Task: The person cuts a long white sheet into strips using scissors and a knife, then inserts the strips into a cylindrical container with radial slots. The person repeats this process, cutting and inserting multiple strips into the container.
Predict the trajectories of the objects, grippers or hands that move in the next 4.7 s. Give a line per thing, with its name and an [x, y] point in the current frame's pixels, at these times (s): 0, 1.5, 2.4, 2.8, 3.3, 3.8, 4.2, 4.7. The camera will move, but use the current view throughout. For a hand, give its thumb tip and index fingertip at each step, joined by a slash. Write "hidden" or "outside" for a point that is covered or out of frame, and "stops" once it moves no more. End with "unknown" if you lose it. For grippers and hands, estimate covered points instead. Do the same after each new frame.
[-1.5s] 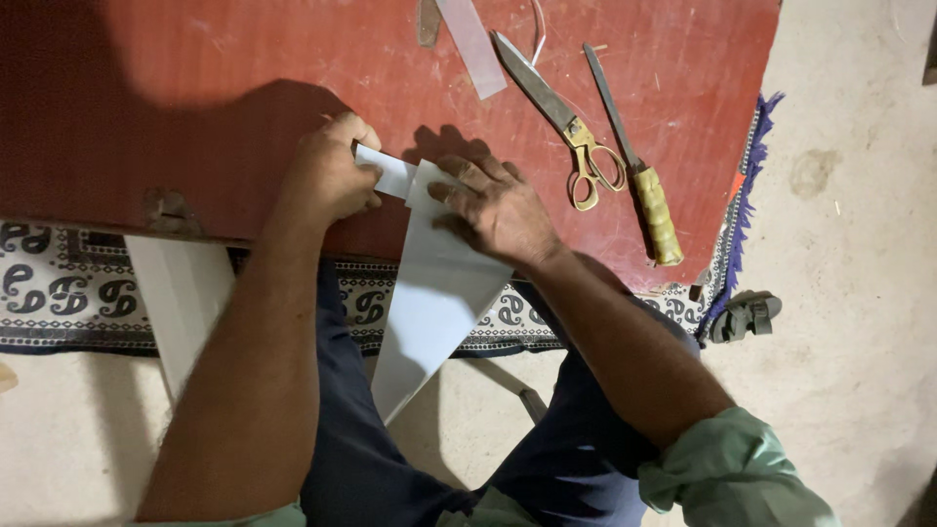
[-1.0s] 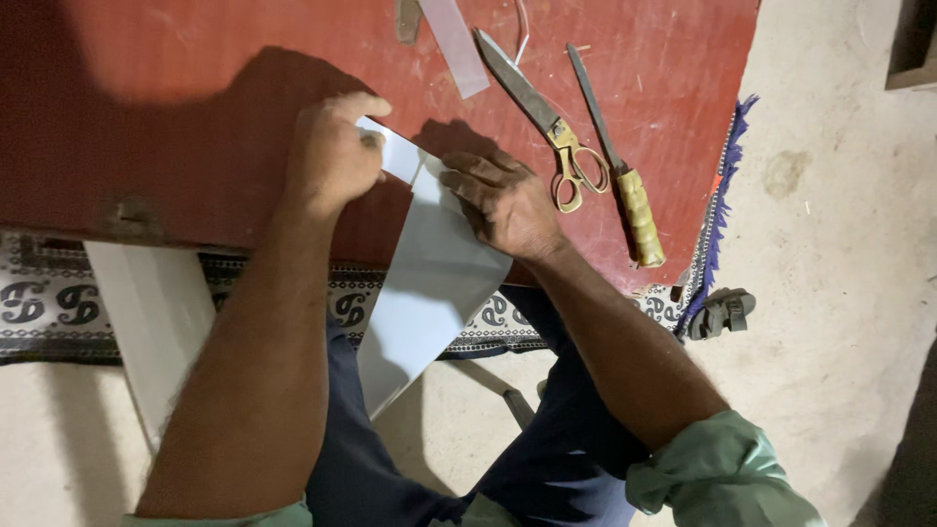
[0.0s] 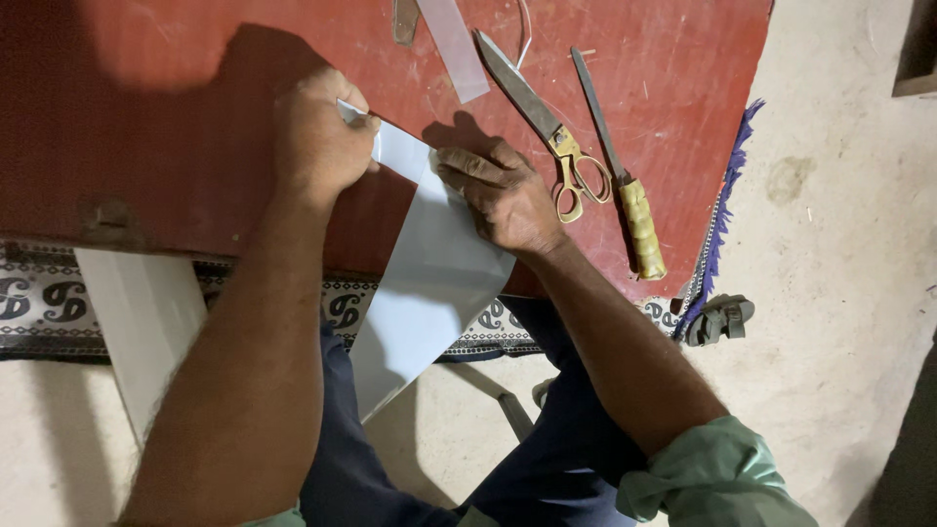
short white strip: [392, 145] [384, 130] [381, 134] stops
left hand: [371, 114]/[363, 112] [378, 131]/[384, 109] [374, 130]/[380, 109] [370, 128]/[375, 109] stops

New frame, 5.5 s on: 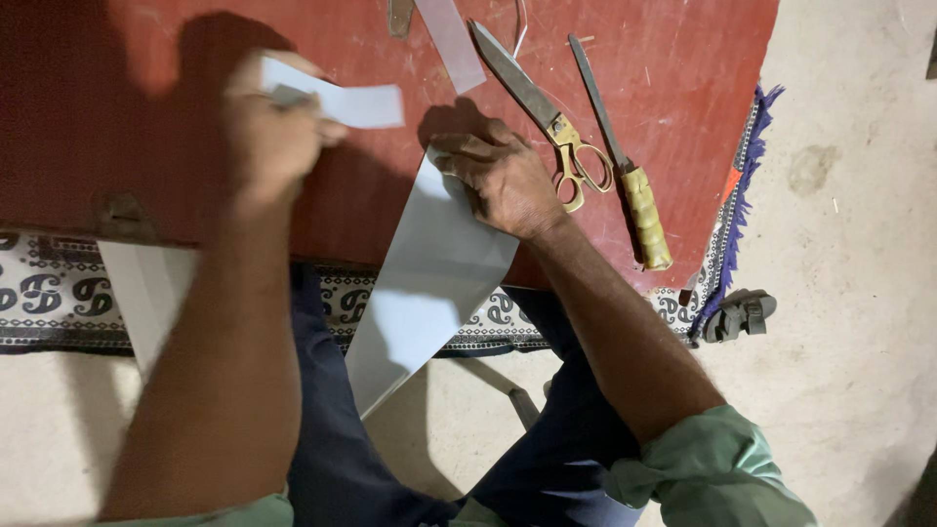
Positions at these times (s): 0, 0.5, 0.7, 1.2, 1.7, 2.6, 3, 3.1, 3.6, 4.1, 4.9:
short white strip: [332, 100] [276, 103] stops
long white sheet: [425, 278] [403, 282] [358, 284] [359, 276] [354, 276] [391, 256] stops
brass-handled scissors: [556, 124] [556, 124] [556, 124] [556, 124] [556, 124] [542, 103] [509, 49] [512, 50] [520, 57] outside outside
knife with yellow handle: [625, 164] [625, 164] [625, 164] [625, 164] [625, 164] [625, 164] [625, 164] [625, 164] [625, 164] [599, 155] [554, 140]
left hand: [311, 97]/[312, 73] [310, 137]/[259, 93] [435, 230]/[434, 199] [436, 220]/[432, 193] [435, 220]/[432, 195] [476, 229]/[440, 189] [472, 232]/[446, 192] stops
right hand: [469, 185]/[442, 164] [461, 182]/[441, 161] [452, 193]/[435, 165] [445, 192]/[429, 166] [448, 199]/[431, 171] [547, 145]/[565, 104] [524, 52]/[540, 13] [560, 54]/[593, 13] [557, 127]/[592, 56] [538, 29]/outside [552, 154]/[548, 122]

